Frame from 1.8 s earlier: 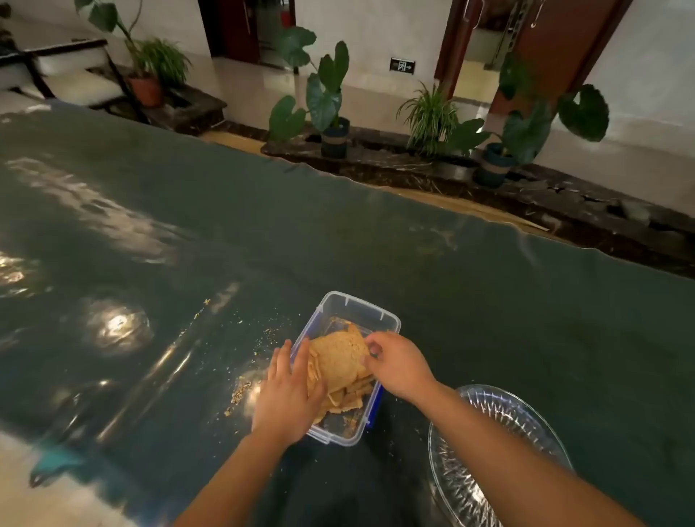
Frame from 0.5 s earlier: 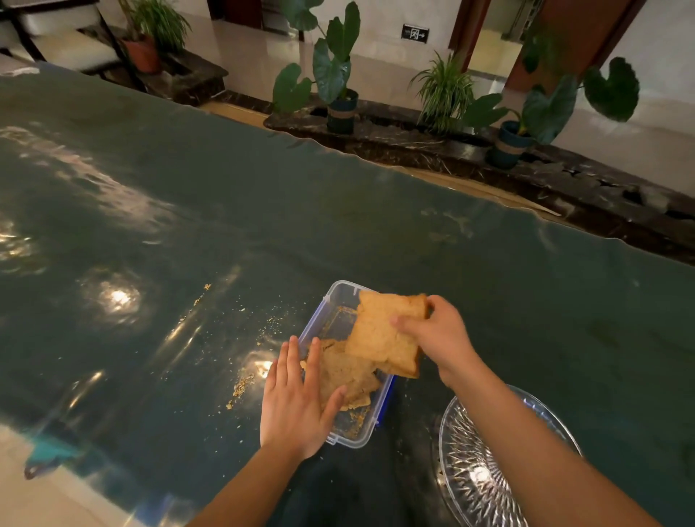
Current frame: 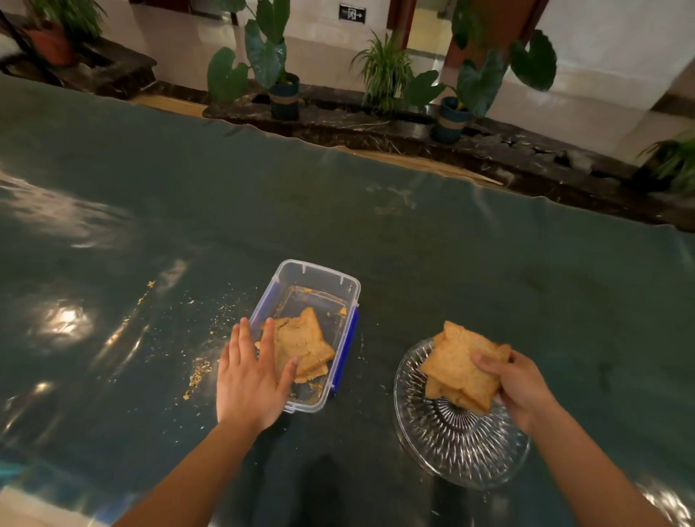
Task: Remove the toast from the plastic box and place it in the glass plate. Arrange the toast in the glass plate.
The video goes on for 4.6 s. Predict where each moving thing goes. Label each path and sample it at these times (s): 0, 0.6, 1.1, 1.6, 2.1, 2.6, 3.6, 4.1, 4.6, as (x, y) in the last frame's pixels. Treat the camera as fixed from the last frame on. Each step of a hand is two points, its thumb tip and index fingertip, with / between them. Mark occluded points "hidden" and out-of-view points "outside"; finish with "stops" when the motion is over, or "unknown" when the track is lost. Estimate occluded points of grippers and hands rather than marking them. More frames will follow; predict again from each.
toast slice with cracked edge: (300, 341) (300, 341) (300, 341) (302, 345) (292, 341) (301, 329) (467, 374) (476, 403) (477, 403)
square toast slice: (308, 369) (308, 369) (308, 369) (308, 369) (308, 365) (309, 361) (459, 395) (464, 415) (465, 413)
golden toast slice: (465, 363) (458, 394) (446, 392) (449, 382) (452, 373) stops
golden toast slice: (453, 389) (447, 417) (439, 383) stops
left hand: (294, 353)/(265, 321) (293, 354)/(265, 322) (291, 352)/(264, 321) (289, 352)/(262, 323) (290, 354)/(264, 323) (291, 353)/(264, 323) (293, 353)/(265, 320) (294, 353)/(268, 322) (330, 369)/(320, 333)
right hand: (470, 358)/(478, 352) (465, 388)/(474, 381) (445, 367)/(451, 345) (302, 320)/(308, 305) (287, 337)/(302, 323) (295, 319)/(308, 304) (467, 359)/(481, 350) (479, 395)/(488, 389) (497, 400)/(512, 389)

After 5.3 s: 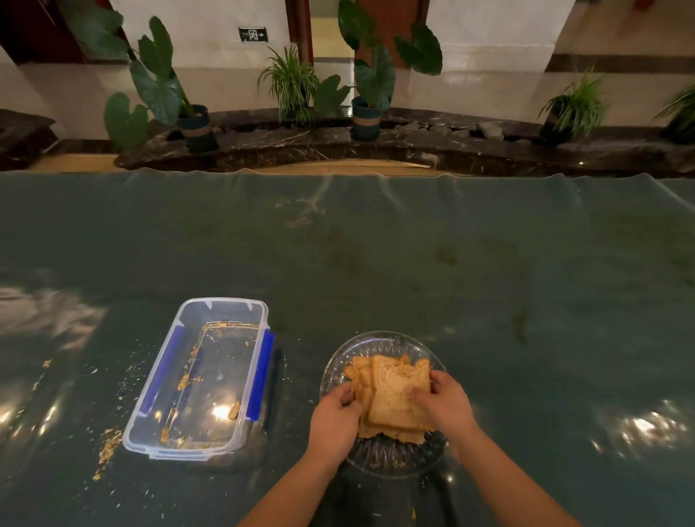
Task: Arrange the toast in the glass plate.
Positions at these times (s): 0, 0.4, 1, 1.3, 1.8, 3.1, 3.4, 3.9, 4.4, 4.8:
toast slice with cracked edge: (399, 392) (397, 392) (405, 409) (400, 420) (405, 402) (406, 420) (405, 421) (408, 427) (408, 403) (400, 405)
square toast slice: (378, 393) (375, 394) (380, 408) (382, 421) (383, 404) (384, 422) (383, 423) (378, 421) (374, 412) (370, 415)
golden toast slice: (393, 430) (390, 431) (397, 447) (401, 459) (401, 436) (409, 459) (409, 459) (406, 440) stops
golden toast slice: (364, 369) (364, 369) (364, 369) (364, 369) (378, 359) (384, 354) stops
left hand: (360, 407)/(373, 395) (354, 403)/(358, 390) (365, 420)/(379, 405) (365, 428)/(382, 418) (370, 403)/(379, 388) (375, 420)/(386, 421) (374, 425)/(379, 430) (371, 419)/(371, 405) (361, 398)/(370, 406) (363, 407)/(362, 391)
right hand: (407, 388)/(416, 376) (399, 387)/(415, 368) (405, 405)/(418, 385) (402, 415)/(415, 395) (407, 393)/(418, 378) (410, 410)/(419, 398) (409, 409)/(418, 399) (418, 420)/(423, 398) (417, 392)/(414, 385) (412, 390)/(412, 389)

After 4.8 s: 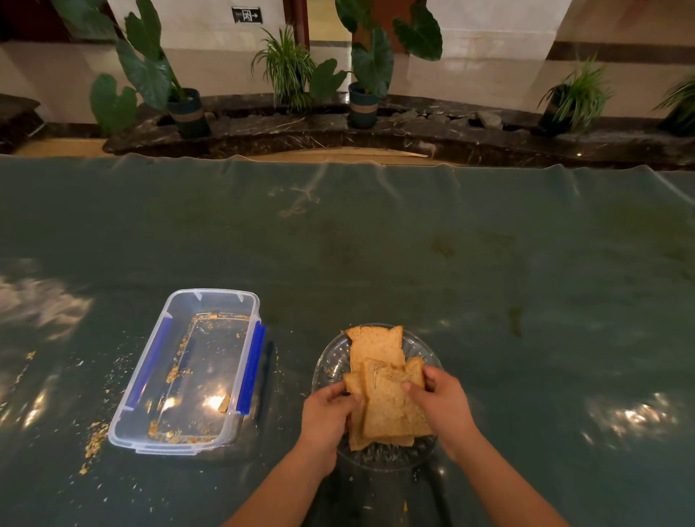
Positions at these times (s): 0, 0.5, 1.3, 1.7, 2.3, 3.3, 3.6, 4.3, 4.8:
toast slice with cracked edge: (393, 399) (412, 385) (410, 388) (410, 388) (406, 387) (410, 385) (410, 388) (406, 382) (409, 380)
square toast slice: (363, 409) (355, 394) (353, 399) (353, 399) (353, 400) (351, 390) (355, 390) (354, 391) (348, 390)
left hand: (356, 400)/(355, 384) (333, 381)/(324, 367) (357, 436)/(357, 413) (359, 458)/(361, 431) (342, 379)/(324, 366) (335, 379)/(314, 364) (346, 364)/(340, 342) (349, 361)/(352, 331) (356, 445)/(363, 432)
right hand: (406, 383)/(405, 382) (423, 371)/(424, 360) (404, 431)/(405, 430) (408, 443)/(412, 440) (417, 380)/(422, 380) (417, 379)/(423, 367) (413, 346)/(413, 338) (401, 342)/(396, 327) (411, 429)/(425, 438)

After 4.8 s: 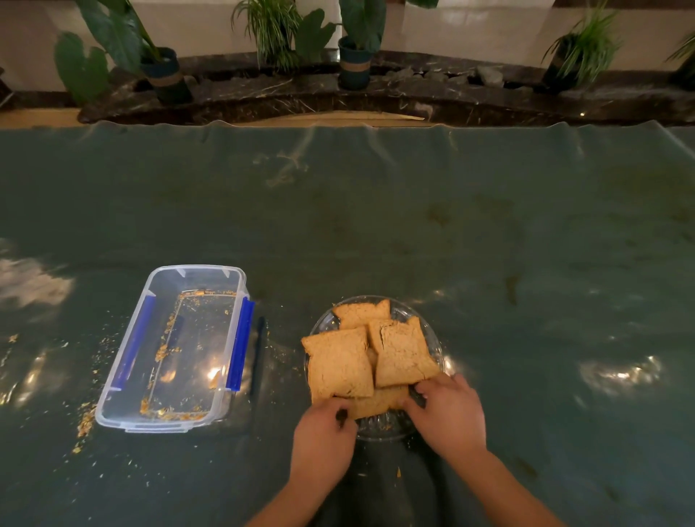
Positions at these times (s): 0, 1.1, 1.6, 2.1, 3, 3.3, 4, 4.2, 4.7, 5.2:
left hand: (348, 417)/(355, 404) (355, 421)/(351, 385) (329, 388)/(315, 362) (332, 373)/(315, 342) (346, 399)/(330, 351) (351, 392)/(336, 355) (345, 401)/(333, 378) (343, 413)/(347, 400) (349, 423)/(354, 403) (350, 385)/(346, 352)
right hand: (404, 400)/(418, 408) (413, 356)/(426, 352) (421, 364)/(429, 370) (424, 365)/(429, 369) (389, 393)/(376, 357) (390, 389)/(385, 378) (409, 399)/(412, 402) (409, 409)/(412, 408) (407, 414)/(409, 405) (415, 373)/(419, 363)

